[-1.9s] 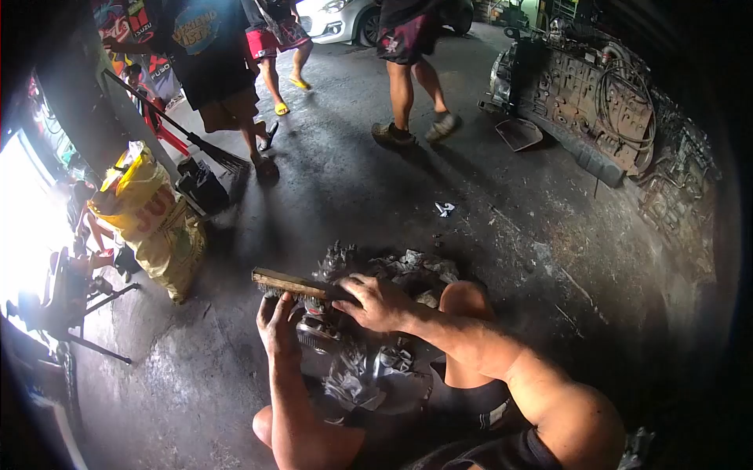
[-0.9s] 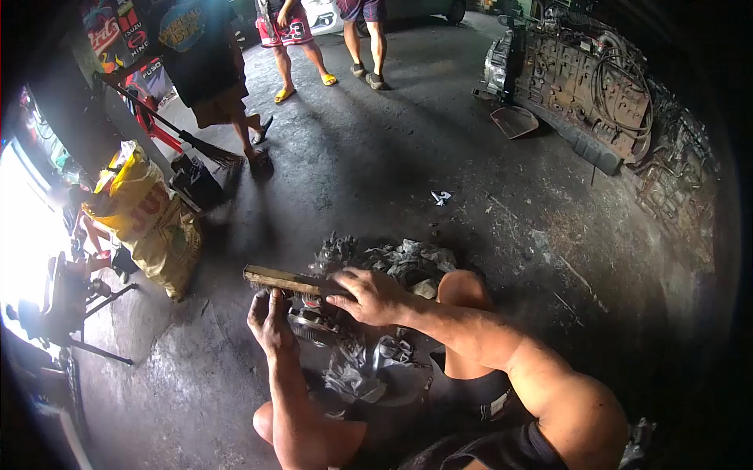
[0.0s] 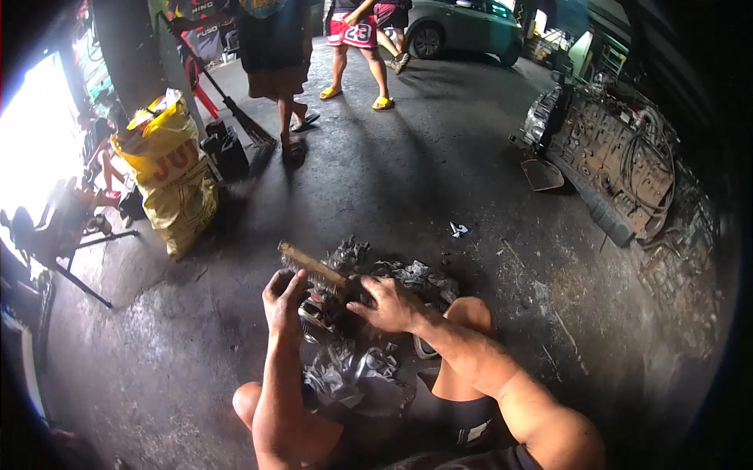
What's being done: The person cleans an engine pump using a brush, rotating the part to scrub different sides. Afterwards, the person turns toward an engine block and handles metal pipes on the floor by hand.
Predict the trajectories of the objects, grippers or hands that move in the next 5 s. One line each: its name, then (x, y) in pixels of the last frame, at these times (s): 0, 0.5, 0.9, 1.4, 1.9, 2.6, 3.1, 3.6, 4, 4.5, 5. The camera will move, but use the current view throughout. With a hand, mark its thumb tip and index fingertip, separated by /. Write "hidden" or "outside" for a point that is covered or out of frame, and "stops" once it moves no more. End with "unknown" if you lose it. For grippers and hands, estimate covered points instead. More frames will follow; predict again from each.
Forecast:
left hand: (302, 270)/(303, 276) (304, 274)/(299, 267) (297, 284)/(294, 279) (291, 287)/(288, 285) (297, 285)/(297, 284) (290, 286)/(290, 284) (281, 283)/(277, 283) (276, 286)/(276, 284) (276, 283)/(276, 280) (281, 287)/(277, 278) (276, 281)/(274, 266)
right hand: (350, 304)/(356, 281) (365, 306)/(373, 292) (352, 300)/(351, 284) (342, 308)/(344, 289) (356, 296)/(360, 274) (352, 302)/(360, 278) (350, 301)/(357, 277) (351, 299)/(355, 281) (358, 293)/(358, 277) (353, 299)/(359, 273) (360, 294)/(364, 273)

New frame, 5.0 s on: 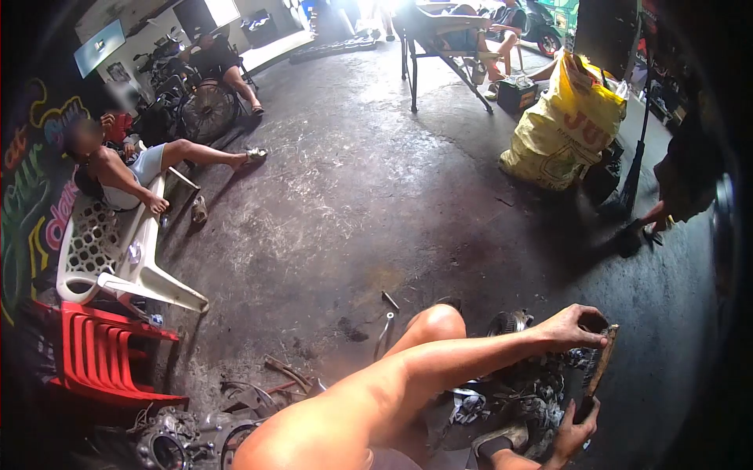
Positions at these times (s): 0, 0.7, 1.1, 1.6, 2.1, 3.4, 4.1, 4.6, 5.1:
wooden-handled wire brush: (599, 365) (598, 369) (592, 369) (612, 369) (613, 382) (574, 401) (554, 314) (555, 308) (552, 284)
metal engine injection pump: (535, 331) (535, 331) (535, 331) (535, 331) (535, 331) (535, 331) (538, 355) stops
left hand: (604, 345)/(605, 330) (603, 345)/(599, 335) (600, 348)/(602, 337) (582, 259)/(574, 201) (540, 234)/(549, 227) (584, 314)/(590, 301) (519, 335)/(525, 303) (517, 335)/(519, 305) (516, 336)/(515, 306)
right hand: (575, 403)/(590, 398) (580, 401)/(586, 397) (575, 400)/(583, 396) (585, 403)/(594, 401) (587, 416)/(595, 410) (562, 431)/(576, 418) (556, 326)/(560, 323) (565, 320)/(566, 316) (566, 288)/(564, 284)

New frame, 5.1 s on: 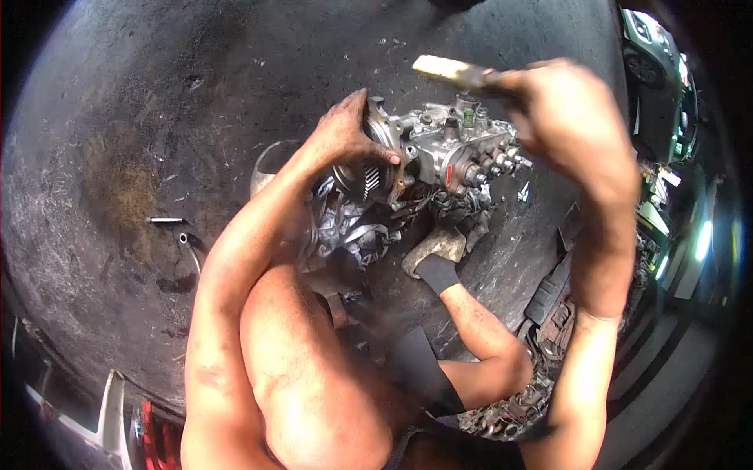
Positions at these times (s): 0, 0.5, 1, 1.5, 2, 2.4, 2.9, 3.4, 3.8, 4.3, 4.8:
wooden-handled wire brush: (465, 75) (496, 91) (512, 97) (513, 105) (465, 113) (521, 69) (513, 65) (514, 66) (516, 66) (521, 69) (525, 72)
left hand: (392, 165)/(356, 91) (392, 164)/(355, 91) (392, 164)/(355, 104) (392, 164)/(354, 99) (390, 163)/(353, 97) (451, 125)/(460, 111) (469, 124)/(452, 117) (456, 129)/(442, 113) (479, 106)/(457, 89) (495, 122)/(468, 117) (494, 120)/(468, 116)
right hand: (518, 96)/(506, 81) (569, 124)/(536, 96) (576, 141)/(551, 111) (563, 147)/(553, 123) (495, 140)/(498, 123) (522, 106)/(529, 90) (515, 102)/(524, 90) (514, 102)/(523, 90) (515, 102)/(526, 91) (519, 104)/(529, 93) (521, 104)/(533, 94)

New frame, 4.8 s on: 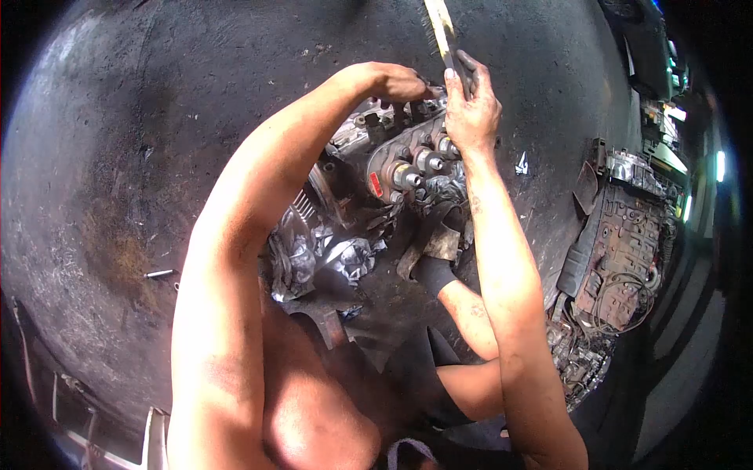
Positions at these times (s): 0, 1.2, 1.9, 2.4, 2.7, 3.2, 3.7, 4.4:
metal engine injection pump: (379, 155) (396, 169) (382, 155) stops
left hand: (434, 99)/(409, 103) (429, 107)/(425, 99) (438, 95)/(418, 92) (433, 95)/(406, 95) (420, 89)/(400, 91) (425, 92)/(404, 98) (432, 98)/(403, 97) (431, 84)/(410, 87)

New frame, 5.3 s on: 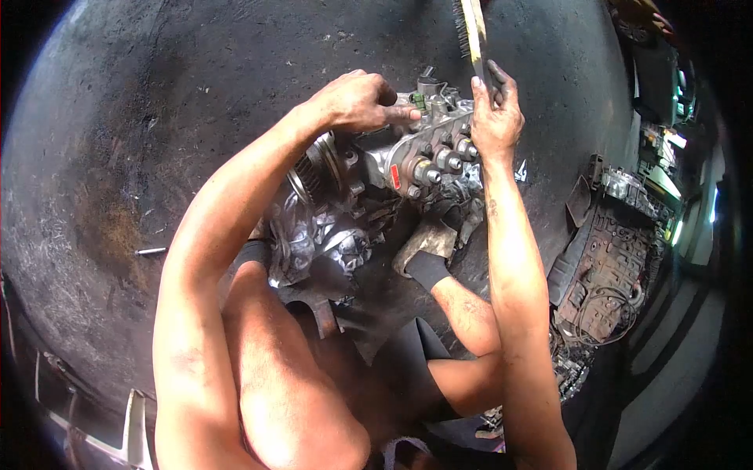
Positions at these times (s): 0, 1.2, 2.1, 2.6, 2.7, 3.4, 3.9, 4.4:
wooden-handled wire brush: (473, 33) (473, 31) (470, 34) (477, 90) (438, 93) (425, 99) (465, 84) (460, 112)
left hand: (413, 116)/(396, 103) (413, 113)/(399, 104) (391, 85)/(376, 86) (382, 101)/(372, 96) stops
right hand: (475, 81)/(491, 66) (475, 80)/(491, 65) (473, 81)/(487, 66) (523, 122)/(514, 93) (464, 115)/(464, 103) (455, 117)/(454, 98) (525, 122)/(512, 90) (518, 143)/(495, 114)

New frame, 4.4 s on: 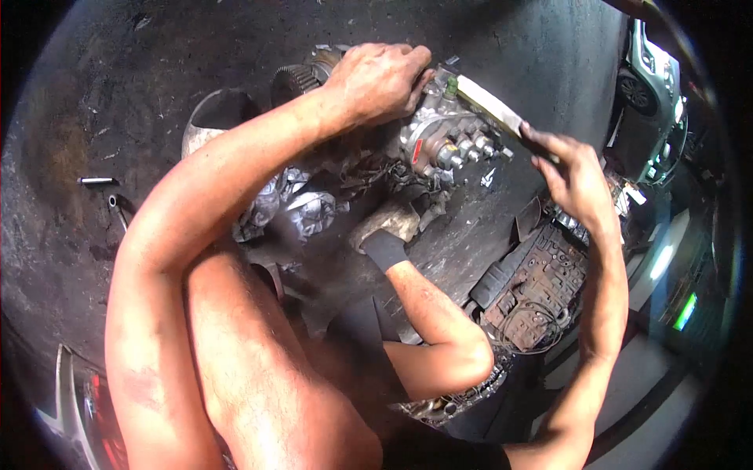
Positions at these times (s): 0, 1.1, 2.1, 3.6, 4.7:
wooden-handled wire brush: (499, 113) (480, 81) (542, 66) (527, 47) (525, 46)
left hand: (432, 75)/(417, 67) (429, 75)/(416, 65) (428, 76)/(415, 65) (428, 88)/(416, 67) (443, 86)/(439, 73)
right hand: (542, 160)/(531, 128) (514, 109)/(513, 87) (569, 86)/(565, 70) (523, 82)/(536, 72) (520, 82)/(532, 74)

